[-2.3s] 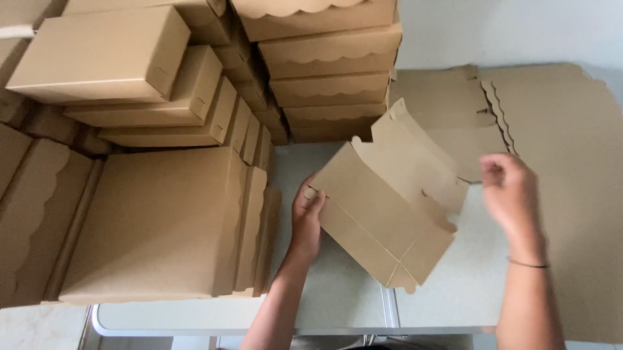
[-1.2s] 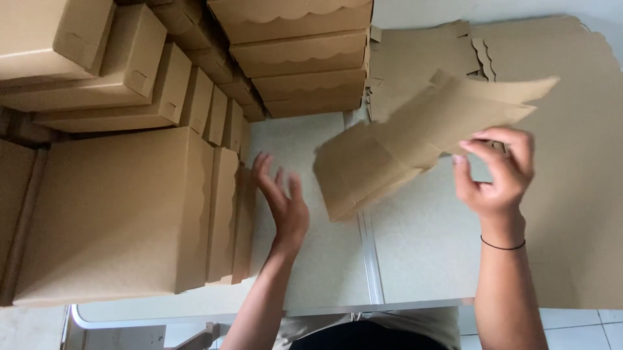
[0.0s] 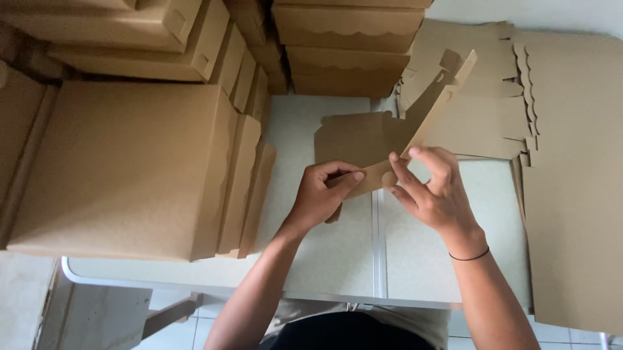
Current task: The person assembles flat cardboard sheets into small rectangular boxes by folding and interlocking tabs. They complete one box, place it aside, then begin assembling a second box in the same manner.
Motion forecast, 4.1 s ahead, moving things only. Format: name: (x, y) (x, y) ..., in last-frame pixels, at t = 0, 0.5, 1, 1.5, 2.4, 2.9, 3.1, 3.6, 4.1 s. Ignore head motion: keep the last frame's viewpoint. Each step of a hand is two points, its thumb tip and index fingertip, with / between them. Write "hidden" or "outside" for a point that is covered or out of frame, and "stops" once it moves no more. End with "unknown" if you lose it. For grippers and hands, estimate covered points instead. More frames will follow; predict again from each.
brown die-cut cardboard box blank: (391, 138) (379, 138) (378, 140) (379, 142) (409, 137) (423, 155) (411, 165) (399, 166) (388, 166)
left hand: (357, 175)/(362, 174) (356, 173)/(360, 168) (358, 182)/(365, 177) (367, 192)/(371, 185) (396, 188)/(394, 185) (437, 208)/(432, 210) (439, 215)/(435, 217) (435, 217)/(432, 215) (431, 216)/(432, 205)
right hand: (387, 185)/(388, 160) (388, 189)/(393, 175) (385, 186)/(379, 185) (386, 190)/(394, 169) (381, 236)/(401, 231) (454, 230)/(460, 239) (469, 223)/(473, 232) (464, 214)/(470, 223) (461, 224)/(467, 219)

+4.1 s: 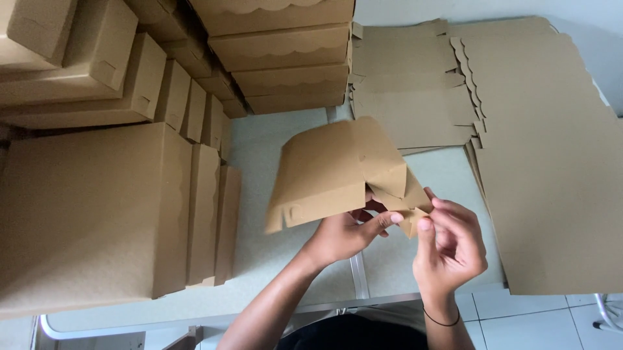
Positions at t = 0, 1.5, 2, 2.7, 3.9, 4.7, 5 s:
brown die-cut cardboard box blank: (352, 175) (372, 154) (370, 158) (360, 157) (353, 167) (358, 164) (359, 162)
left hand: (400, 216)/(401, 205) (376, 210)/(380, 209) (374, 222)/(387, 196) (356, 188)/(358, 184) (362, 202)/(364, 202) stops
right hand: (427, 220)/(432, 213) (417, 190)/(421, 167) (379, 209)/(364, 187) (385, 188)/(361, 183) (365, 209)/(372, 210) (368, 212)/(372, 210) (370, 210)/(377, 211)

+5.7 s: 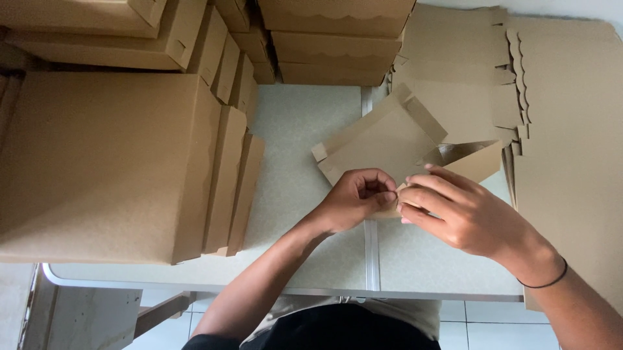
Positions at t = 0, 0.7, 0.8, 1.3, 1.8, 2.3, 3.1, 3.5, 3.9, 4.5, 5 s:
brown die-cut cardboard box blank: (401, 152) (406, 154) (408, 154) (404, 151) (394, 166) (392, 164) (400, 164) (375, 148) (370, 159) (370, 151) (362, 157)
left hand: (396, 195)/(396, 197) (397, 193)/(398, 195) (398, 194)/(398, 191) (398, 190)/(401, 192) (402, 199)/(403, 196) (399, 196)/(399, 193) (402, 197)/(397, 176) (368, 174)/(358, 169) (362, 172)/(355, 165) (392, 187)/(388, 182) (392, 188)/(393, 183)
right hand: (408, 203)/(411, 209) (413, 219)/(421, 183) (417, 219)/(420, 182) (416, 207)/(417, 180) (418, 203)/(420, 166) (411, 200)/(417, 167) (418, 173)/(431, 129) (393, 204)/(406, 175) (388, 226)/(389, 201) (413, 183)/(418, 191) (410, 186)/(416, 179)

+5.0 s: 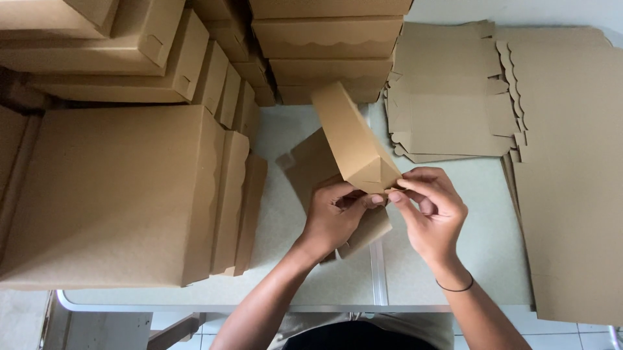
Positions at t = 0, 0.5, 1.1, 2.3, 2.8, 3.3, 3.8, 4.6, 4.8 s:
brown die-cut cardboard box blank: (349, 167) (347, 173) (343, 183) (447, 172) (451, 212) (429, 189) (429, 173) (421, 174) (405, 173)
left hand: (378, 195)/(379, 190) (388, 200)/(389, 191) (383, 194)/(386, 182) (340, 210)/(391, 212) (390, 131)/(396, 161) (408, 152)/(401, 180) (450, 155)/(442, 168) (420, 155)/(423, 158) (419, 148)/(409, 141)
right hand: (395, 193)/(400, 186) (394, 193)/(398, 189) (400, 189)/(398, 184) (516, 141)/(556, 175) (499, 169)/(469, 169) (471, 165)/(465, 170) (479, 149)/(472, 148) (455, 151)/(467, 150) (448, 162)/(460, 152)

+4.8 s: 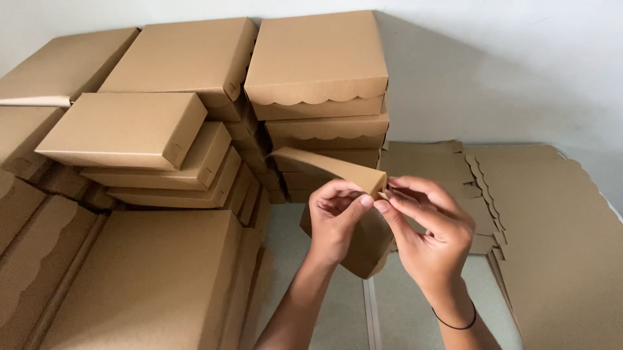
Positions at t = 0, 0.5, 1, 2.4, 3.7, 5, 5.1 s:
brown die-cut cardboard box blank: (360, 212) (348, 219) (356, 225) (398, 222) (401, 246) (359, 213) (363, 215)
left hand: (370, 199)/(365, 194) (380, 199)/(376, 203) (396, 207)/(396, 210) (367, 194)/(375, 189) (393, 213)/(396, 206) (336, 220)/(354, 224) (336, 224)/(355, 228)
right hand: (381, 202)/(386, 196) (374, 208)/(387, 204) (399, 206)/(397, 191) (416, 194)/(410, 197) (416, 248)/(416, 208) (367, 231)/(357, 231) (362, 231)/(355, 233)

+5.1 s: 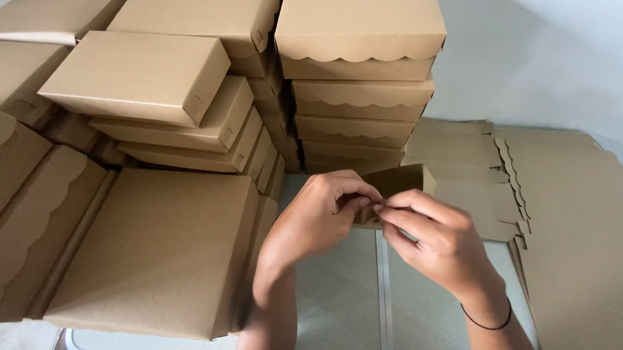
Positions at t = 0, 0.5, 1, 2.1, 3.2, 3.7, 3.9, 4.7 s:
brown die-cut cardboard box blank: (391, 194) (393, 195) (389, 217) (388, 219) (393, 224) (422, 219) (422, 225) (426, 215)
left hand: (359, 202)/(380, 208) (364, 199)/(388, 192) (392, 228)/(404, 184) (380, 179)/(383, 163) (382, 221)/(379, 223) (392, 195)/(382, 207) (401, 199)/(390, 209) (399, 181)/(395, 184)
right hand: (388, 212)/(381, 213) (390, 211)/(379, 210) (385, 225)/(382, 223) (392, 203)/(386, 198) (419, 191)/(392, 215) (416, 202)/(471, 222) (421, 206)/(482, 218) (413, 178)/(414, 193)

